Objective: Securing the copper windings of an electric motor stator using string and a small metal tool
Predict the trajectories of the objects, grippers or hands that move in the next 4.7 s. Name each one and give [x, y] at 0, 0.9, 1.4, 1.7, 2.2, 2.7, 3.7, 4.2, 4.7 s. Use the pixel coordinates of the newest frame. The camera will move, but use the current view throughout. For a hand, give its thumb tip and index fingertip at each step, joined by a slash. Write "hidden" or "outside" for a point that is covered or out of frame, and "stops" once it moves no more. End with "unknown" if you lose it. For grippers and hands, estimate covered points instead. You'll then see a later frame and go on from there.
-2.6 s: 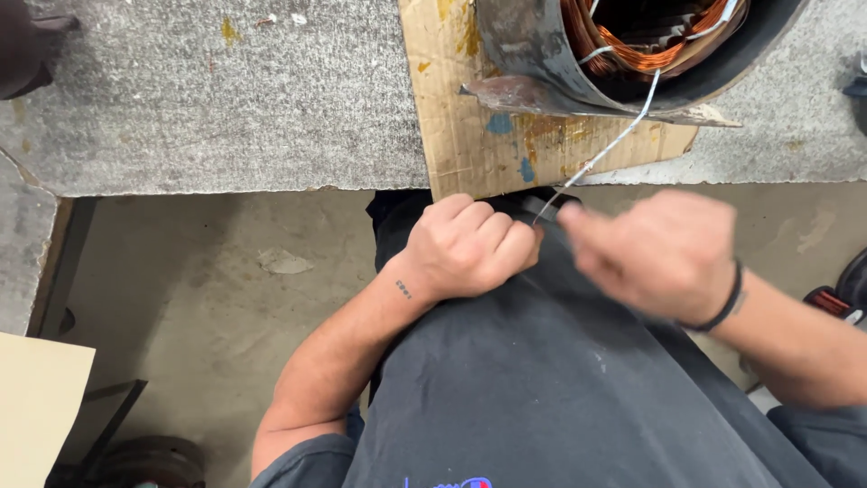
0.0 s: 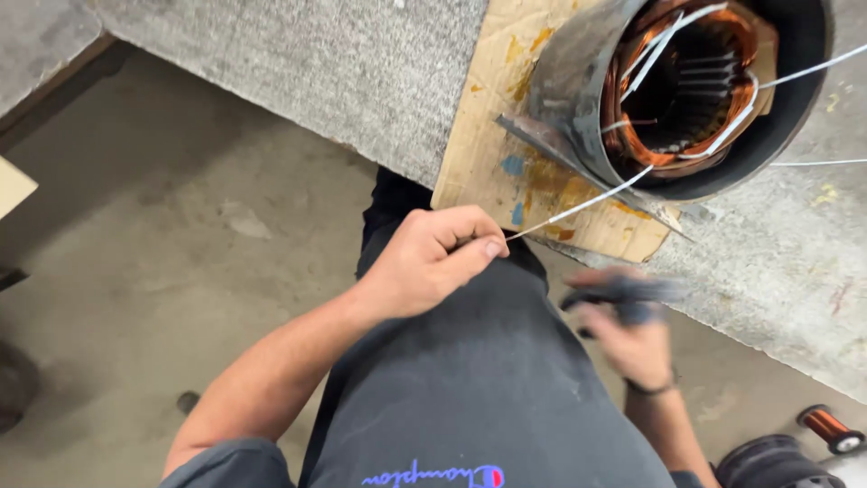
cutting pliers with dark blue handles: [626, 294] [555, 283] [732, 253] [743, 255] stops
short piece of thin copper wire: hidden hidden hidden [755, 339] [748, 336] [834, 205] hidden hidden hidden
left hand: [496, 239]/[507, 251] [450, 223]/[460, 220] [531, 111]/[516, 134] [775, 376]/[739, 366] [741, 352]/[724, 351] [530, 243]/[535, 191] [620, 244]/[614, 246] unknown
right hand: [579, 309]/[586, 277] [552, 313]/[544, 258] [732, 275]/[761, 248] [745, 378]/[766, 349] [759, 324]/[750, 318] [851, 200]/[844, 202] [813, 265]/[788, 241] outside outside/[866, 317]

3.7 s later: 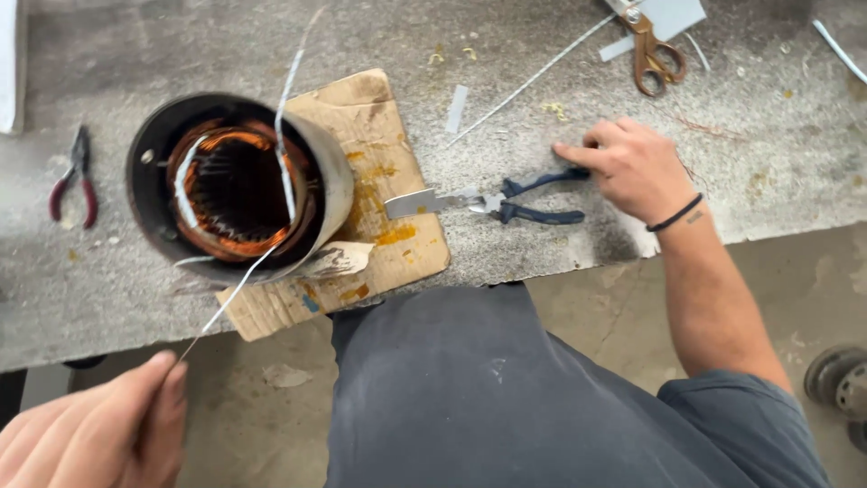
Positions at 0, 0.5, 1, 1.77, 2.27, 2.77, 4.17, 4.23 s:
right hand: [599, 155]/[559, 153] [739, 152]/[711, 150] [701, 172]/[682, 167] [169, 359]/[158, 350] [225, 250]/[250, 229] [473, 323]/[469, 283] [408, 274]/[412, 276] [407, 274]/[411, 276]

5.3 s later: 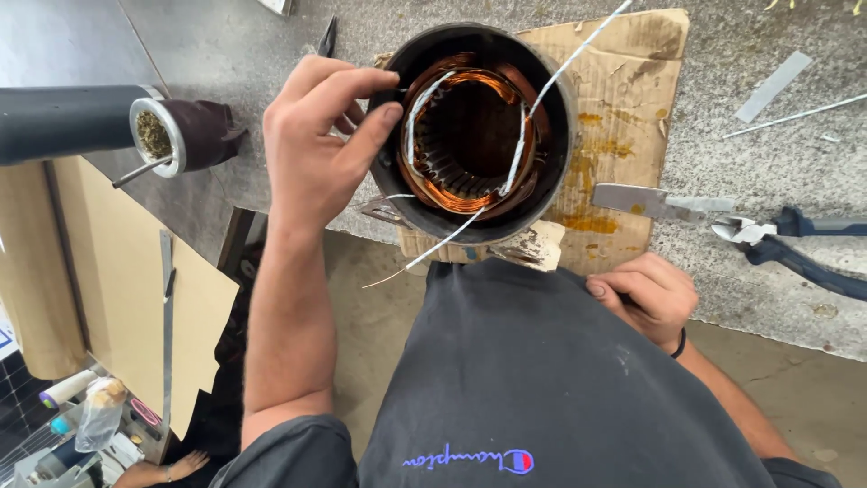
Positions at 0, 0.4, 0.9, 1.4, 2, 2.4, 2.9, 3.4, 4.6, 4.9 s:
left hand: [392, 100]/[391, 82] [386, 75]/[385, 87] [404, 78]/[404, 77] [634, 13]/[634, 18] [532, 26]/[535, 29] unknown
right hand: [595, 281]/[593, 281] [594, 280]/[594, 279] [592, 277]/[592, 277] [599, 275]/[596, 277] [593, 272]/[592, 276] [594, 269]/[596, 275] [600, 267]/[599, 274] [602, 262]/[602, 270] stops

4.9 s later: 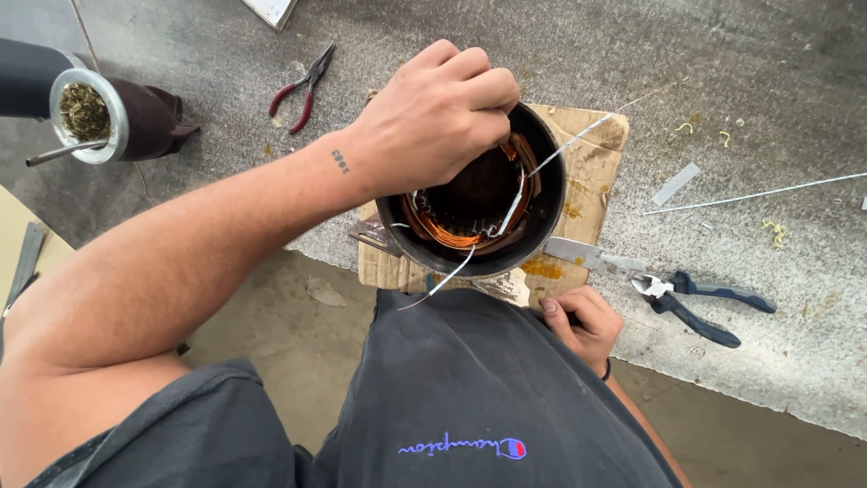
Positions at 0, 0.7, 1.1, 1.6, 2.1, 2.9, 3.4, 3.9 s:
motor stator with copper windings in a gray steel housing: [471, 192] [471, 192] [471, 192] [471, 192] [485, 185] [360, 104] [336, 75] [362, 107]
left hand: [508, 127]/[477, 135] [357, 210]/[367, 193] [389, 214]/[393, 210] [365, 211]/[362, 209] [249, 144]/[332, 104] [392, 53]/[469, 73] [394, 32]/[431, 85] [410, 62]/[493, 65]

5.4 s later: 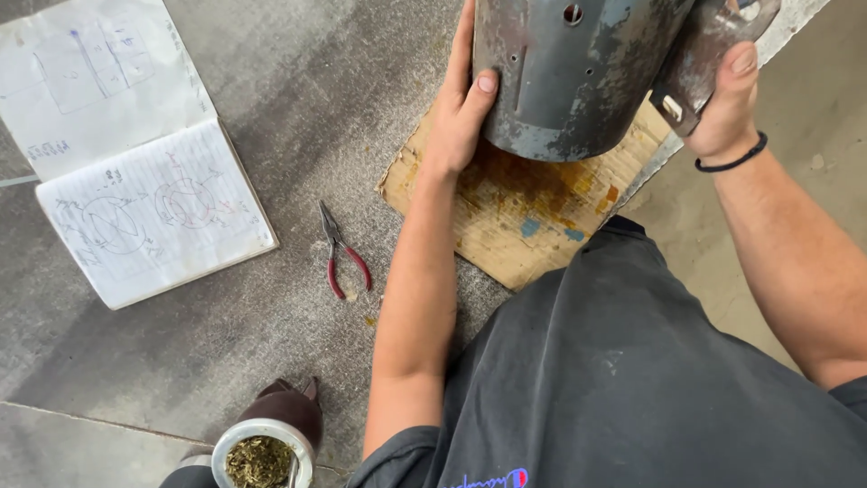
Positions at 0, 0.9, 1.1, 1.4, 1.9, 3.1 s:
motor stator with copper windings in a gray steel housing: [589, 65] [576, 71] [577, 73] [585, 78] [583, 79] [575, 83]
right hand: [745, 55]/[687, 8] [770, 46]/[681, 21] [772, 47]/[678, 10] [681, 92]/[769, 68] [683, 93]/[760, 56] [773, 62]/[675, 25]

